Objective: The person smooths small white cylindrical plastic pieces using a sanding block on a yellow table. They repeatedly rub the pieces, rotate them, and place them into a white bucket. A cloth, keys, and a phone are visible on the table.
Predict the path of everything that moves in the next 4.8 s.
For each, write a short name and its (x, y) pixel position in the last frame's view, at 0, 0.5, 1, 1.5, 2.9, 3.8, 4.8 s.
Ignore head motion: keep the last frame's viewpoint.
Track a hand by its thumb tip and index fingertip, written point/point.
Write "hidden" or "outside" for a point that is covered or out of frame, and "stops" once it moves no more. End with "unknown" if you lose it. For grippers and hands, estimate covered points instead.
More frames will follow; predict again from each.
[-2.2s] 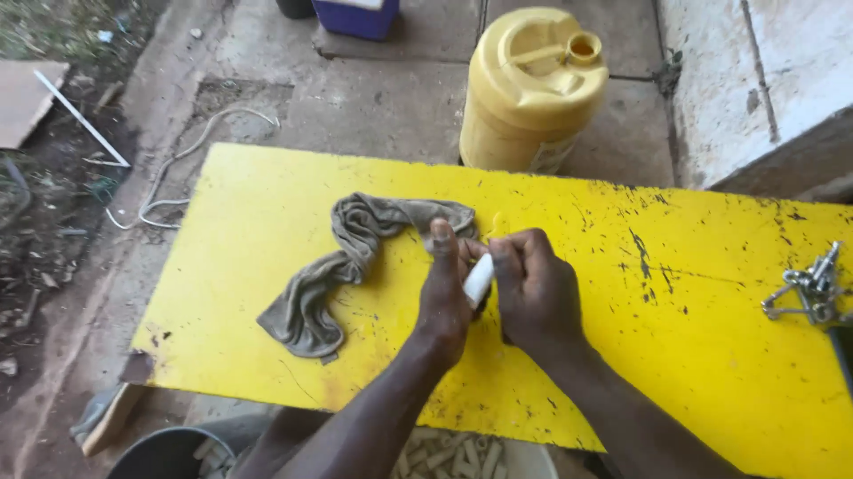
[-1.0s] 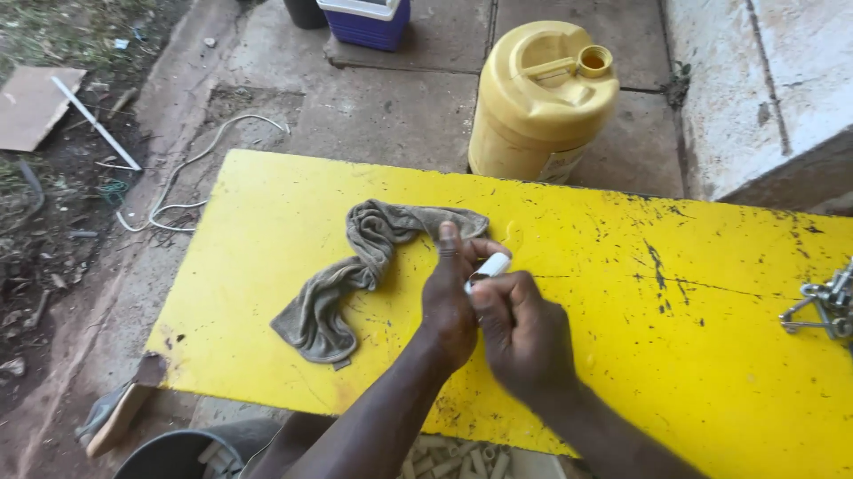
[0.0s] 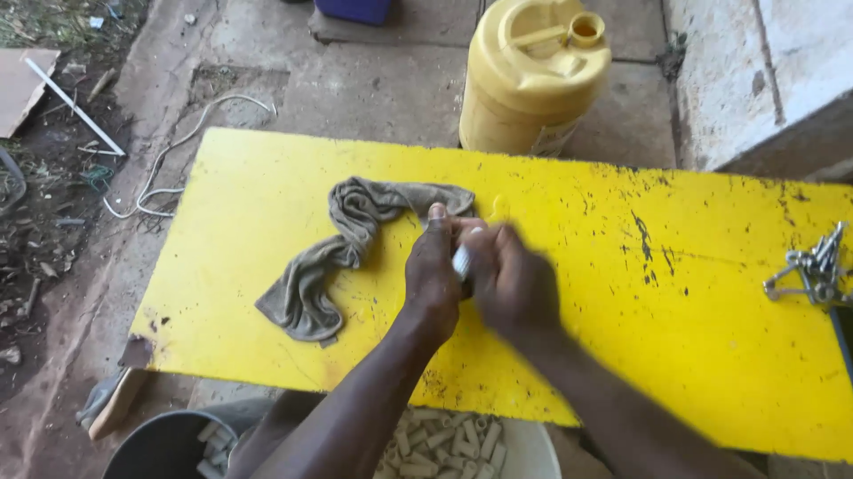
dark red sanding block: (504, 253) (546, 249) (470, 245) (464, 257) (464, 253) hidden hidden
small white plastic tube: (462, 259) (473, 241) (462, 241) (465, 244) (462, 244) (471, 259) (475, 236)
left hand: (435, 206)/(485, 230) (456, 207)/(487, 215) (436, 210)/(475, 215) (442, 213)/(481, 223) (440, 217)/(476, 222) (450, 212)/(493, 228) (448, 207)/(482, 225)
right hand: (473, 234)/(481, 256) (572, 186)/(544, 204) (468, 251)/(466, 261) (470, 259)/(470, 270) (467, 262)/(467, 271) (475, 249)/(473, 255) (462, 257)/(464, 269)

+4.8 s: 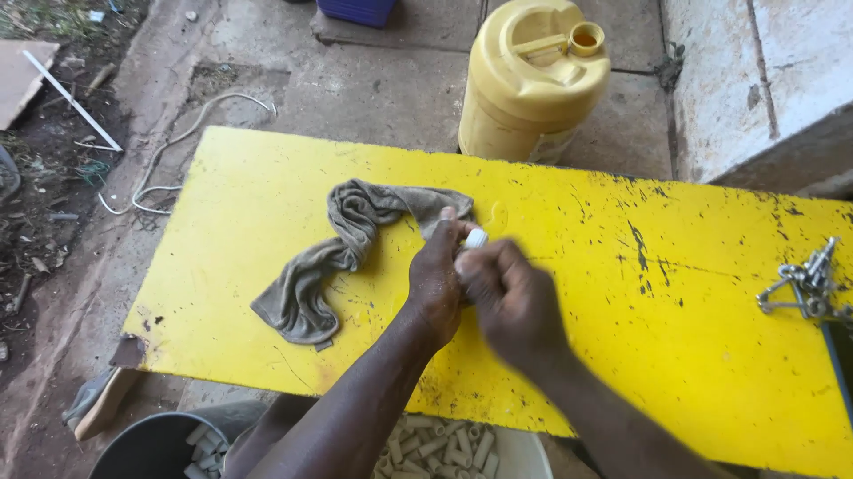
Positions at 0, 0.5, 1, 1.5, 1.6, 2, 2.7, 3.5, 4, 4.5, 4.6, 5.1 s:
dark red sanding block: hidden hidden hidden (568, 250) (566, 252) (522, 272) (552, 277) (477, 471) (470, 475) (464, 478) outside outside
small white plastic tube: (475, 242) (483, 248) (474, 275) (499, 269) (496, 266) (499, 270) (494, 343) hidden hidden hidden (436, 429) (460, 460)
left hand: (448, 213)/(482, 231) (424, 214)/(490, 240) (441, 220)/(490, 253) (476, 222)/(519, 245) (483, 229)/(513, 242) (476, 223)/(516, 243) (523, 309)/(530, 309) (433, 447)/(435, 433) (439, 452)/(433, 456) (426, 471)/(418, 459) (428, 443)/(435, 423) (462, 460)/(479, 424)
right hand: (461, 263)/(463, 274) (472, 266)/(465, 276) (485, 247)/(478, 266) (604, 199)/(577, 210) (598, 203)/(564, 210) (536, 221)/(523, 234) (561, 223)/(562, 236) (465, 428)/(472, 433) (439, 434)/(448, 445) (439, 442)/(445, 441) (425, 447)/(438, 432) (507, 478)/(511, 455)

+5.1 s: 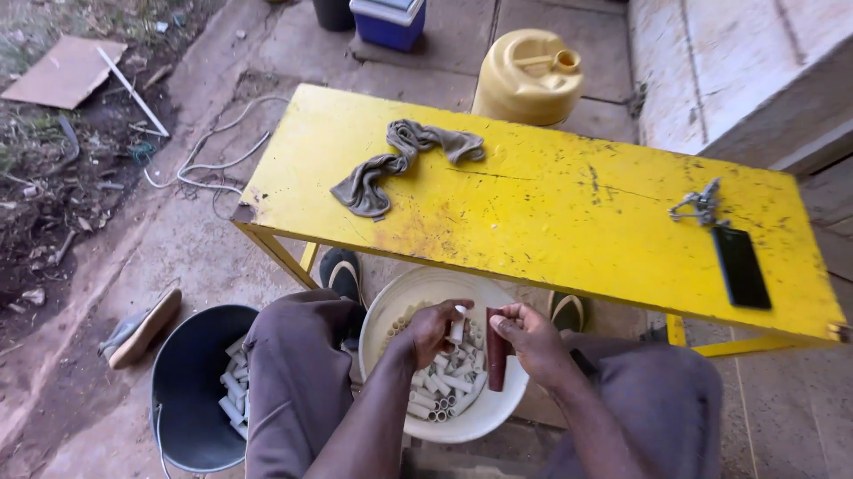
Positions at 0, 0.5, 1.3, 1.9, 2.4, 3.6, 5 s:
dark red sanding block: (496, 349) (518, 365) (501, 368) (490, 370) (514, 353) (505, 375) hidden
small white plastic tube: (457, 323) (472, 335) (478, 342) (481, 346) (484, 360) (471, 350) hidden
left hand: (460, 316)/(472, 303) (480, 345)/(481, 324) (457, 320)/(458, 341) (480, 331)/(473, 349) (479, 328)/(484, 366) (461, 318)/(465, 351) (459, 345)/(445, 372)
right hand: (492, 320)/(495, 313) (504, 337)/(513, 330) (465, 328)/(470, 343) (485, 329)/(481, 342) (524, 307)/(514, 331) (497, 333)/(488, 333) (459, 374)/(461, 374)

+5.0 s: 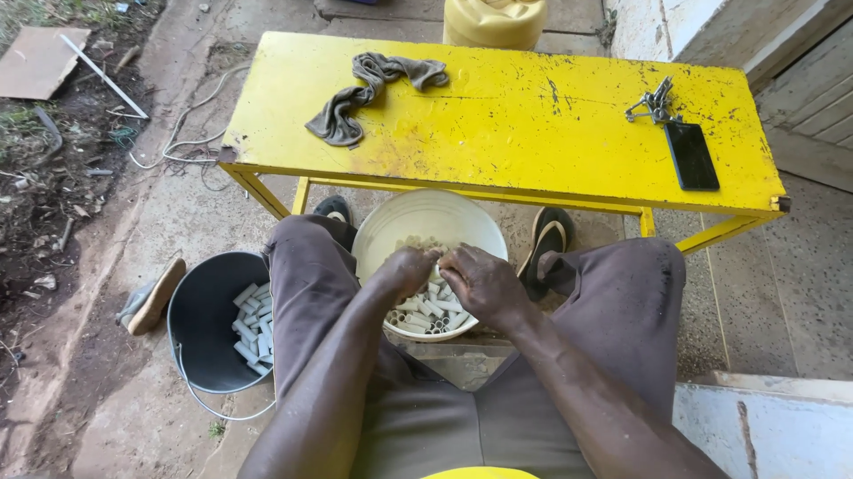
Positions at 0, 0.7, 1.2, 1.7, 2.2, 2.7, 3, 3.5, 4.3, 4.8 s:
dark red sanding block: hidden (498, 265) (479, 265) (465, 263) (440, 259) (441, 263) (442, 266) (475, 258) (489, 252) (497, 249)
left hand: (442, 255)/(432, 283) (431, 220)/(452, 233) (439, 225)/(459, 230) (451, 230)/(460, 220) (404, 213)/(450, 237) (402, 210)/(457, 239) (415, 212)/(445, 239) (445, 229)/(454, 229) (415, 216)/(445, 243) (420, 215)/(464, 240)
right hand: (440, 271)/(443, 272) (491, 233)/(492, 234) (472, 232)/(477, 227) (464, 226)/(469, 220) (432, 257)/(439, 249) (428, 250)/(438, 251) (441, 240)/(448, 240) (469, 225)/(473, 227) (436, 261)/(448, 258) (495, 217)/(497, 225)

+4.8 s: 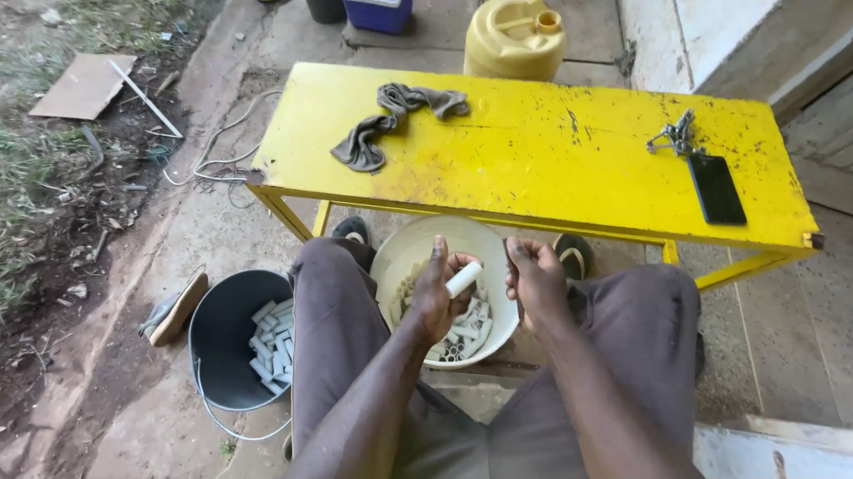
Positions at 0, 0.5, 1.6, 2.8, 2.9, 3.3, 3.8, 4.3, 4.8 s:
dark red sanding block: (512, 273) (490, 279) (482, 274) (487, 285) (483, 286) (461, 276) (407, 222) (405, 191) (404, 196)
left hand: (436, 237)/(479, 263) (455, 251)/(470, 249) (460, 246)/(473, 266) (286, 301)/(242, 293) (274, 308)/(242, 300) (420, 266)/(410, 242) (427, 233)/(421, 233) (415, 209)/(422, 204) (406, 211)/(402, 217)
right hand: (510, 241)/(513, 249) (493, 259)/(492, 265) (479, 259)/(490, 268) (472, 278)/(474, 278) (465, 279)/(471, 278) (456, 267)/(462, 258) (467, 244)/(463, 255) (450, 303)/(461, 298) (447, 308)/(453, 309)

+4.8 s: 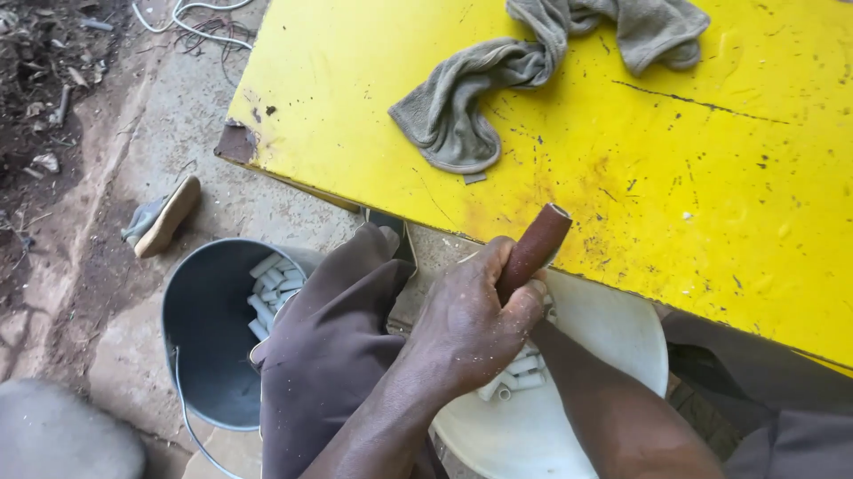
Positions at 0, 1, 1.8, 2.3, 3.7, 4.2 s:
dark red sanding block: (532, 253) (470, 207) (507, 238) (652, 310) (431, 265) (480, 303)
grey cloth: (533, 60) (533, 60) (622, 170) (655, 259) (531, 390) (580, 417)
left hand: (532, 291)/(519, 292) (498, 244)/(496, 233) (546, 248)/(548, 219) (654, 318)/(680, 262) (427, 442)/(416, 393) (493, 300)/(519, 310)
right hand: (503, 299)/(508, 293) (478, 340)/(485, 328) (650, 197)/(655, 170) (822, 280)/(607, 230) (702, 430)/(677, 389) outside

